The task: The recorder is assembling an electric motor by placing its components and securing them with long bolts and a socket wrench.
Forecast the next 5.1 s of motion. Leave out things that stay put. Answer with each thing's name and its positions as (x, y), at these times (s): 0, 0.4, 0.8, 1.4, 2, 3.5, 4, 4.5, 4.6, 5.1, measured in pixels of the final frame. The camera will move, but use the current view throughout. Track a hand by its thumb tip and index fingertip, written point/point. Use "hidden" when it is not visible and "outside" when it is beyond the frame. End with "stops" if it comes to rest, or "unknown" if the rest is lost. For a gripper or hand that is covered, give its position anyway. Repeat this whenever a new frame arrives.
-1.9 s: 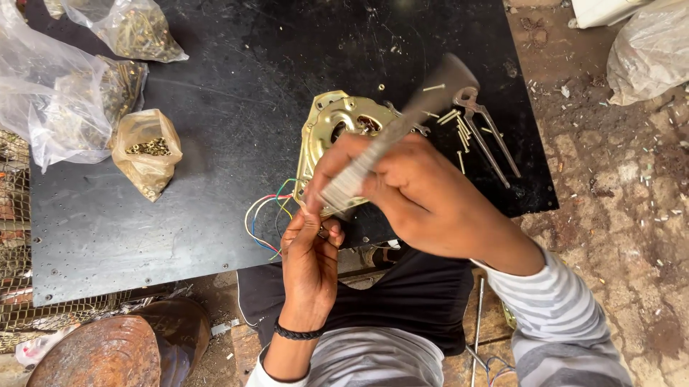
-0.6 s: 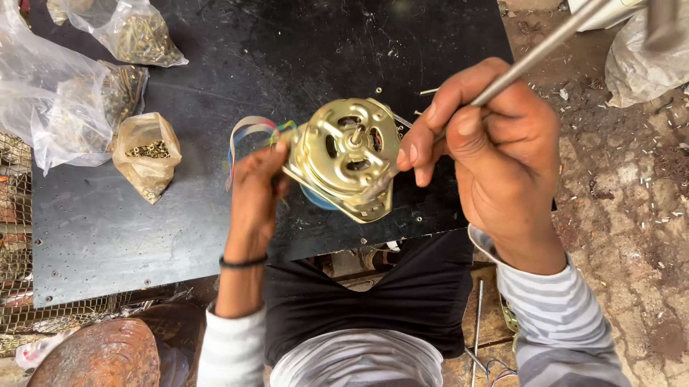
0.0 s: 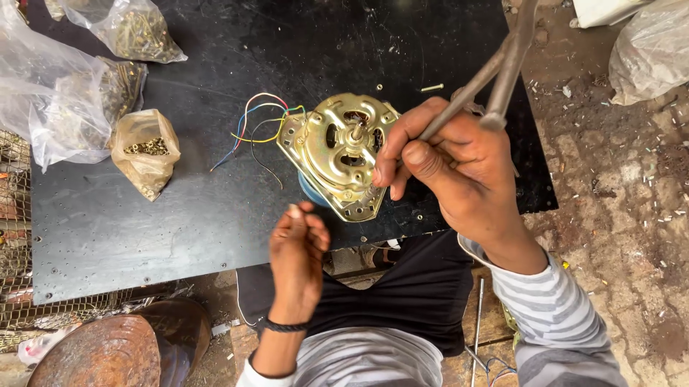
gold electric motor with coloured wires: (344, 148) (341, 149) (340, 148) (336, 150) stops
T-handle socket wrench: (458, 103) (446, 114) (435, 128) (418, 126) (398, 143) (408, 157) (393, 154) (369, 151) (354, 146) (371, 153)
left hand: (293, 212)/(307, 207) (324, 214)/(331, 209) (335, 209)/(341, 203) (334, 207)/(341, 201) (327, 200)/(340, 206) (329, 206)/(337, 204) stops
right hand: (410, 149)/(389, 151) (398, 155)/(377, 158) (387, 164)/(369, 168) (382, 162)/(361, 171) (371, 172)/(359, 179) (356, 190)/(352, 199) (357, 192)/(343, 197) (356, 164)/(344, 178) (345, 165)/(344, 162) (346, 182)/(336, 187)

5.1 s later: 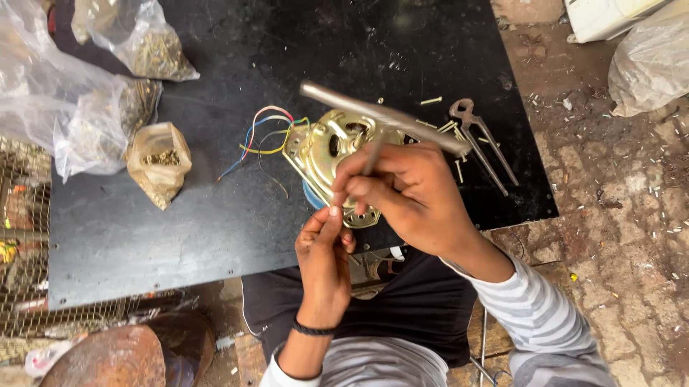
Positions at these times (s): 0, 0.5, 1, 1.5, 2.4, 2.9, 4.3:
gold electric motor with coloured wires: (336, 153) (356, 156) (355, 155) (346, 158) (338, 159) stops
T-handle socket wrench: (372, 156) (500, 114) (490, 113) (463, 115) (431, 122) (421, 128) (404, 168)
left hand: (334, 210)/(342, 210) (323, 209)/(324, 230) (283, 218)/(286, 207) (372, 215)/(385, 209) (310, 219)/(325, 209) (327, 215)/(337, 208) (314, 194)/(333, 206)
right hand: (350, 184)/(341, 188) (456, 134)/(440, 145) (441, 146)/(422, 149) (420, 147)/(401, 152) (386, 160)/(373, 161) (375, 165)/(366, 167) (339, 190)/(346, 191)

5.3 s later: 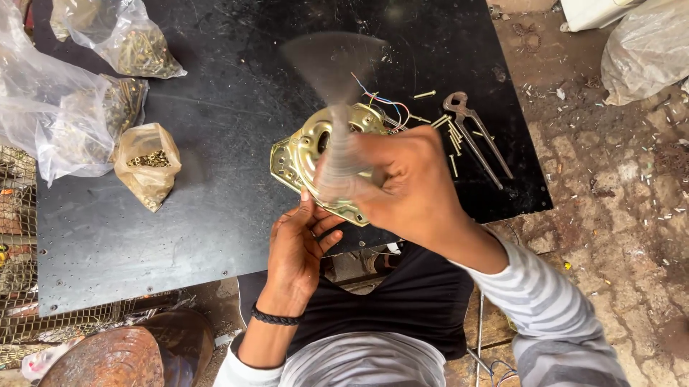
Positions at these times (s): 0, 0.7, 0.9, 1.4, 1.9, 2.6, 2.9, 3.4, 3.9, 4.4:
gold electric motor with coloured wires: (325, 156) (326, 153) (321, 153) (322, 153) (326, 154) (323, 148) (324, 151) (325, 152) (325, 153) (339, 155)
T-handle socket wrench: (339, 140) (354, 154) (342, 155) (377, 167) (362, 161) (368, 175) (372, 182) (350, 169) (364, 148) (491, 112)
left hand: (303, 193)/(325, 203) (302, 196)/(316, 202) (303, 194)/(319, 201) (304, 196)/(319, 203) (303, 195)/(320, 202) (303, 198)/(318, 200) (300, 197)/(317, 200) (304, 203)/(319, 205) (309, 204)/(317, 205) (291, 190)/(304, 202)
right hand: (332, 182)/(319, 180) (326, 200)/(321, 195) (322, 201)/(320, 173) (333, 202)/(329, 202) (333, 201)/(326, 201) (326, 202)/(324, 201) (312, 203)/(316, 180) (319, 201)/(308, 205) (335, 170)/(311, 175) (454, 141)/(437, 151)

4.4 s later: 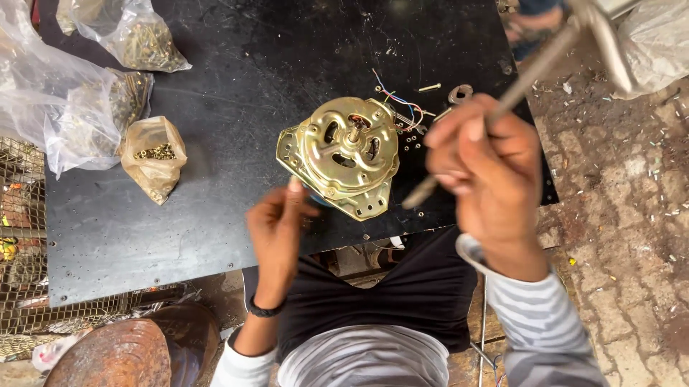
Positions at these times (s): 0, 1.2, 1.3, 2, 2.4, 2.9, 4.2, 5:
gold electric motor with coloured wires: (344, 151) (326, 125) (318, 113) (324, 180) (332, 205) (350, 199) (348, 190) (351, 191)
T-handle socket wrench: (501, 108) (361, 181) (350, 166) (405, 232) (379, 199) (505, 229) (430, 230) (437, 232)
blue plastic spool: (321, 200) (303, 174) (295, 159) (301, 103) stops
left hand: (296, 185)/(308, 198) (348, 88)/(308, 69) (335, 67)/(295, 54) (298, 119)/(299, 161) (308, 161)/(298, 195) (373, 222)/(352, 157) (363, 205)/(363, 159) (365, 207)/(352, 145)
right hand: (463, 136)/(445, 146) (349, 181)/(359, 174) (341, 168)/(352, 156) (354, 200)/(352, 196) (350, 203)/(349, 197) (477, 259)/(473, 186) (525, 278)/(474, 251) (507, 277)/(505, 252)

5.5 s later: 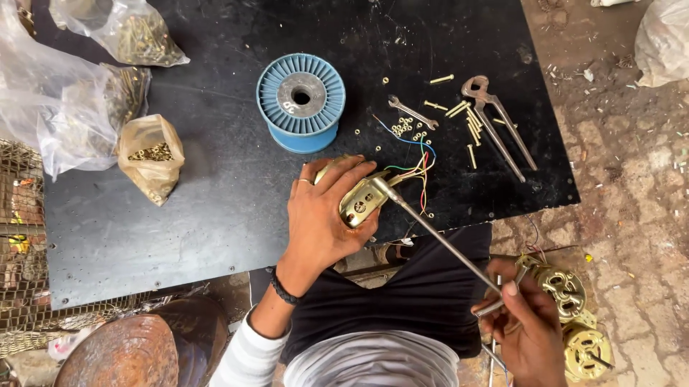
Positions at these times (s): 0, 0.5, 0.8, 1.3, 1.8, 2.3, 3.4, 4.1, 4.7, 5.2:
gold electric motor with coloured wires: (355, 197) (356, 195) (354, 197) (357, 189) (358, 193) (354, 192) (350, 186) stops
T-handle socket wrench: (441, 236) (443, 231) (442, 240) (432, 222) (438, 224) (441, 223) (433, 222) (425, 226) (427, 272) (419, 253)
left hand: (371, 215)/(368, 159) (372, 215)/(374, 168) (370, 213)/(373, 169) (372, 208)/(374, 164) (372, 212)/(375, 165) (370, 210)/(372, 166) (365, 203)/(364, 157) (368, 205)/(369, 157) (383, 208)/(322, 197) (380, 210)/(325, 200)
right hand: (512, 288)/(490, 290) (512, 289)/(508, 268) (515, 293)/(488, 284) (480, 247)/(465, 246) (473, 270)/(476, 245) (488, 262)/(474, 256) (459, 254)/(478, 238) (453, 252)/(456, 251) (467, 303)/(466, 295) (455, 274)/(455, 260)

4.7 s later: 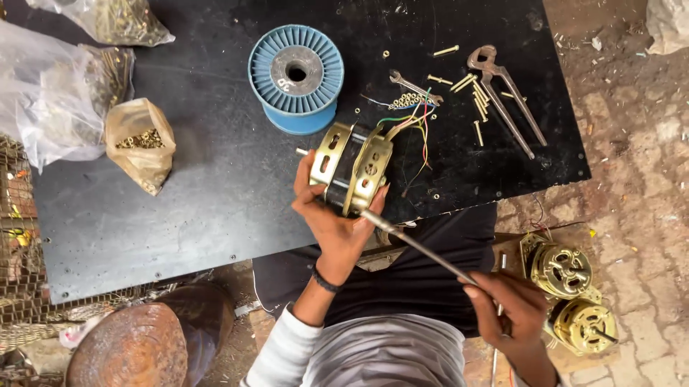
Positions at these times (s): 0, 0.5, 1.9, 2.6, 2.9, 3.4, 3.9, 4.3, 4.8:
gold electric motor with coloured wires: (351, 168) (352, 167) (345, 173) (354, 169) (353, 176) (355, 176) (353, 160) (360, 179) (349, 155)
T-handle socket wrench: (431, 255) (423, 237) (429, 237) (447, 249) (444, 246) (438, 256) (427, 221) (430, 247) (438, 240)
left hand: (385, 192)/(322, 182) (383, 194)/(325, 185) (353, 193)/(320, 189) (361, 199)/(325, 186) (381, 210)/(324, 180) (381, 208)/(328, 180) (377, 188)/(328, 166) (384, 207)/(336, 189) (369, 181)/(321, 161)
right hand: (473, 285)/(471, 277) (461, 257)/(460, 243) (459, 246)/(451, 228) (524, 270)/(502, 253) (509, 286)/(525, 258) (507, 296)/(486, 294) (476, 261)/(478, 234) (477, 275)/(468, 275) (485, 271)/(510, 243)

